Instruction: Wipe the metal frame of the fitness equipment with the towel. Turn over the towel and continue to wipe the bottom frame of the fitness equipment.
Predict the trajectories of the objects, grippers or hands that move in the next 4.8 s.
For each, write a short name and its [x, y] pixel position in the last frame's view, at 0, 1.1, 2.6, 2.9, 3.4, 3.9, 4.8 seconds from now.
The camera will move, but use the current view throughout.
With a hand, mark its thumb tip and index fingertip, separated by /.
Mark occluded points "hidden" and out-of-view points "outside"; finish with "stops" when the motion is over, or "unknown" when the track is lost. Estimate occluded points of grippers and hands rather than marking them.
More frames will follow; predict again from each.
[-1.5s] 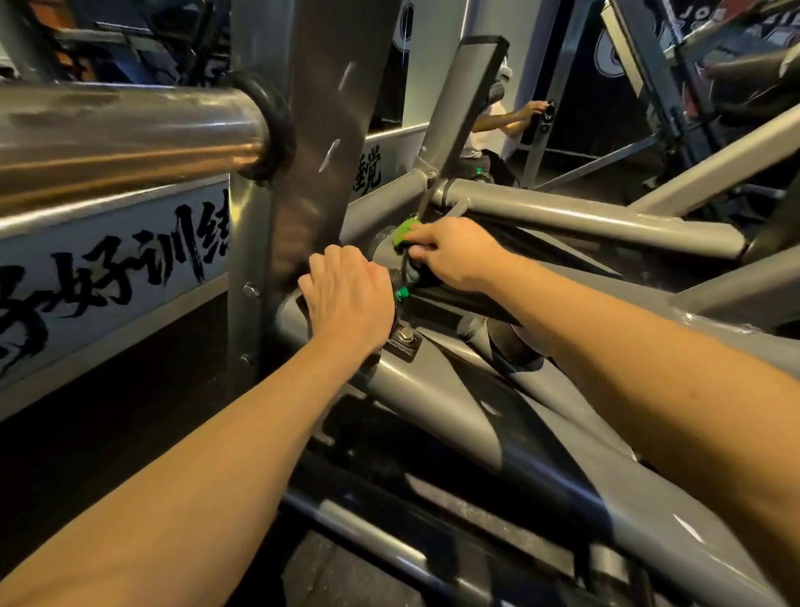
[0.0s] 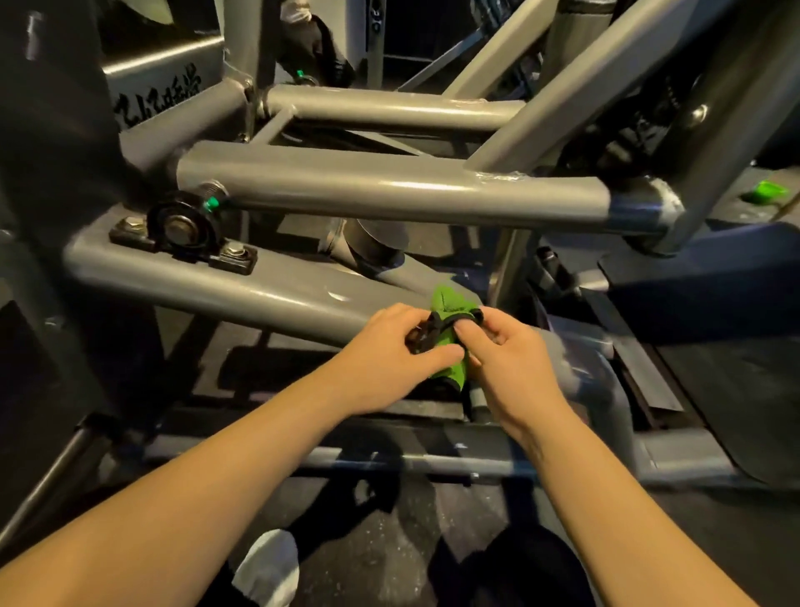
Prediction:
green and gray towel: [449, 335] [425, 418] [435, 434] [457, 462] [461, 408] [457, 374] [392, 373]
left hand: [460, 348]/[452, 330] [458, 339]/[435, 362] [439, 352]/[450, 364] [428, 372]/[427, 374] [457, 366]/[457, 401] [434, 344]/[434, 312] [387, 304]/[356, 333]
right hand: [460, 325]/[449, 313] [448, 419]/[452, 393] [453, 422]/[444, 433] [491, 387]/[478, 391] [489, 368]/[481, 330] [501, 347]/[509, 378] [423, 318]/[440, 340]

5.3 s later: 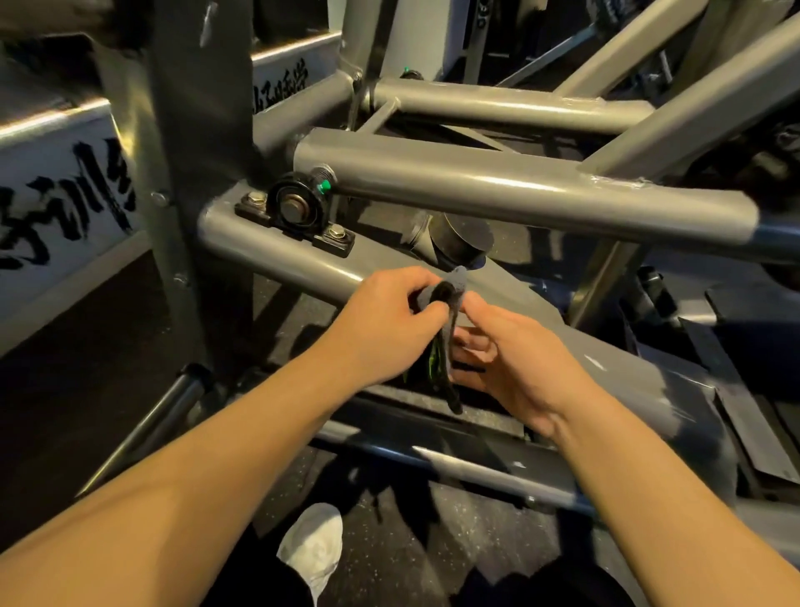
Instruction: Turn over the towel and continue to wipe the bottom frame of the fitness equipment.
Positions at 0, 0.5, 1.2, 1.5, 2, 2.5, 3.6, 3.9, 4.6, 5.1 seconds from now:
green and gray towel: [441, 340] [364, 241] [344, 216] [343, 219] [405, 262] [384, 295] [393, 278] [418, 278] [480, 309] [473, 293]
left hand: [444, 302]/[457, 296] [339, 272]/[307, 241] [338, 277]/[281, 233] [339, 278]/[285, 237] [340, 277]/[290, 237] [306, 279]/[277, 235] [343, 306]/[326, 262] [342, 305]/[327, 261] [371, 312]/[357, 271] [371, 313]/[358, 271]
right hand: [463, 301]/[432, 307] [384, 236]/[365, 213] [359, 223]/[337, 214] [362, 232]/[341, 240] [426, 285]/[410, 266] [401, 342]/[383, 287] [383, 287]/[398, 266] [422, 288]/[424, 275] [491, 309]/[492, 308] [476, 298]/[477, 308]

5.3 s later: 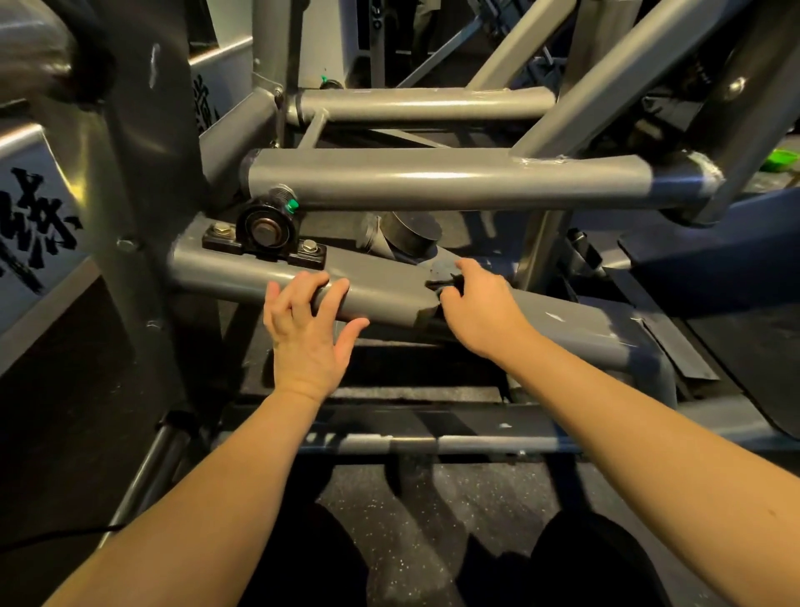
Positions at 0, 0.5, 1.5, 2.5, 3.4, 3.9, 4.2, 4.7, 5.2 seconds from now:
green and gray towel: [441, 280] [370, 286] [462, 315] [502, 323] [569, 335] [559, 338] [506, 332] [502, 296] [566, 324]
left hand: [358, 316]/[337, 279] [354, 317]/[336, 280] [356, 316]/[337, 280] [451, 306]/[438, 291] [455, 308]/[438, 295] stops
right hand: [454, 286]/[452, 268] [375, 287]/[369, 248] [461, 334]/[467, 289] [503, 324]/[509, 295] [573, 332]/[571, 316] [567, 333]/[563, 314] [512, 340]/[514, 313] [488, 296]/[496, 274] [573, 293]/[565, 311]

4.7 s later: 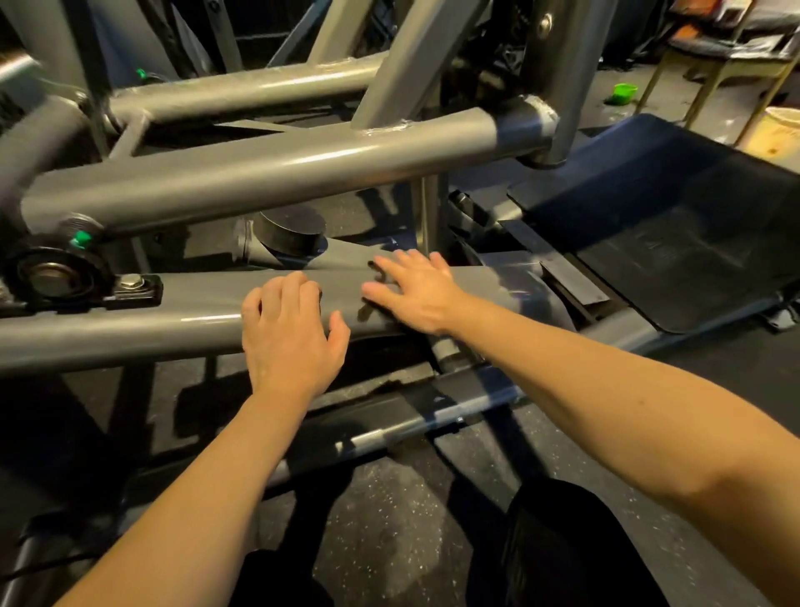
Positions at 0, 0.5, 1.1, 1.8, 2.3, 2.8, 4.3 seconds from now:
green and gray towel: [388, 279] [460, 290] [480, 284] [498, 294] [502, 301] [467, 275] [546, 289]
left hand: [334, 310]/[312, 299] [335, 308]/[313, 302] [333, 310]/[311, 296] [428, 300]/[408, 289] [421, 293]/[403, 286] [457, 288]/[451, 283] [514, 282]/[499, 277]
right hand: [370, 284]/[378, 258] [457, 258]/[457, 277] [487, 296]/[488, 267] [518, 319]/[504, 276] [518, 326]/[509, 285] [480, 282]/[465, 262] [538, 275]/[535, 285]

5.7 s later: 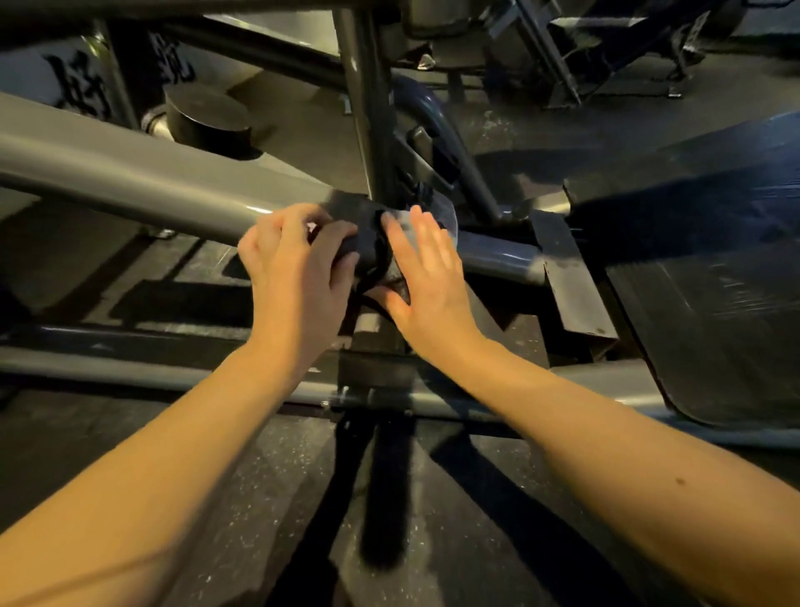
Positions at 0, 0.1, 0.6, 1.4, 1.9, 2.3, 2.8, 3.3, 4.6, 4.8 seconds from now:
green and gray towel: [392, 250] [399, 255] [448, 306] [485, 343] [458, 317] [498, 346] [496, 339] [483, 348] [589, 388] [561, 415]
left hand: [347, 250]/[341, 222] [359, 266]/[343, 228] [398, 293]/[373, 240] [403, 296]/[371, 241] [403, 294]/[370, 242] [427, 316]/[418, 268] [437, 309]/[425, 265] [461, 341]/[457, 297] [480, 391]/[488, 345] [485, 391]/[491, 345]
right hand: [377, 287]/[393, 216] [393, 296]/[407, 225] [446, 329]/[466, 278] [485, 344]/[488, 311] [457, 321]/[471, 279] [507, 323]/[498, 332] [502, 325]/[493, 320] [473, 376]/[502, 323] [598, 420]/[613, 392] [589, 443]/[581, 404]

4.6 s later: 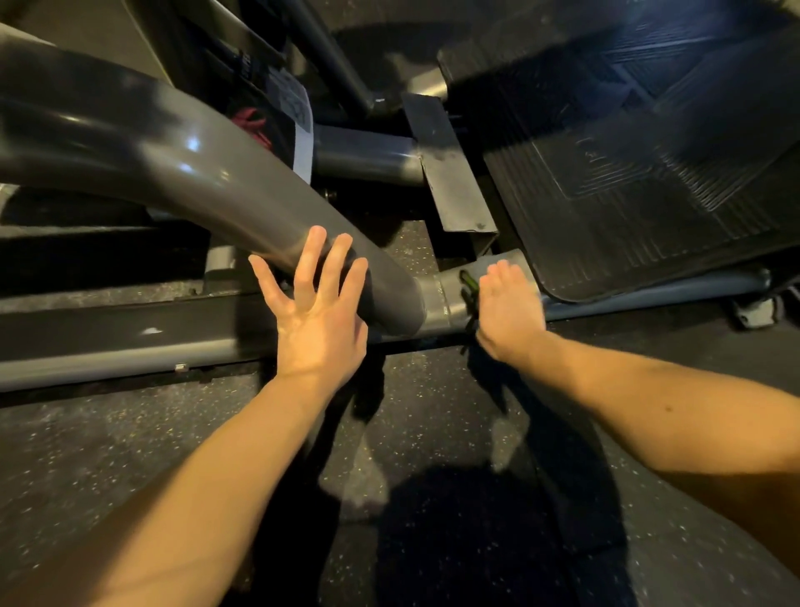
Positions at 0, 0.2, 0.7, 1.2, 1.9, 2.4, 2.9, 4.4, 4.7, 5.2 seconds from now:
green and gray towel: [471, 288] [446, 321] [459, 280] [415, 322] [345, 376] [346, 369] [447, 296] [306, 319] [291, 286] [317, 300]
left hand: [350, 316]/[351, 262] [356, 316]/[354, 261] [350, 316]/[351, 260] [337, 338]/[350, 267] [330, 399]/[335, 342] [348, 385]/[340, 384] [344, 348]/[339, 337] [207, 344]/[173, 325] [190, 345]/[164, 326] [188, 345]/[163, 323]
right hand: [480, 318]/[494, 287] [472, 343]/[464, 305] [480, 308]/[474, 282] [422, 335]/[417, 306] [353, 379]/[332, 371] [359, 362]/[358, 363] [456, 299]/[450, 299] [314, 352]/[311, 312] [290, 321]/[293, 283] [326, 347]/[335, 321]

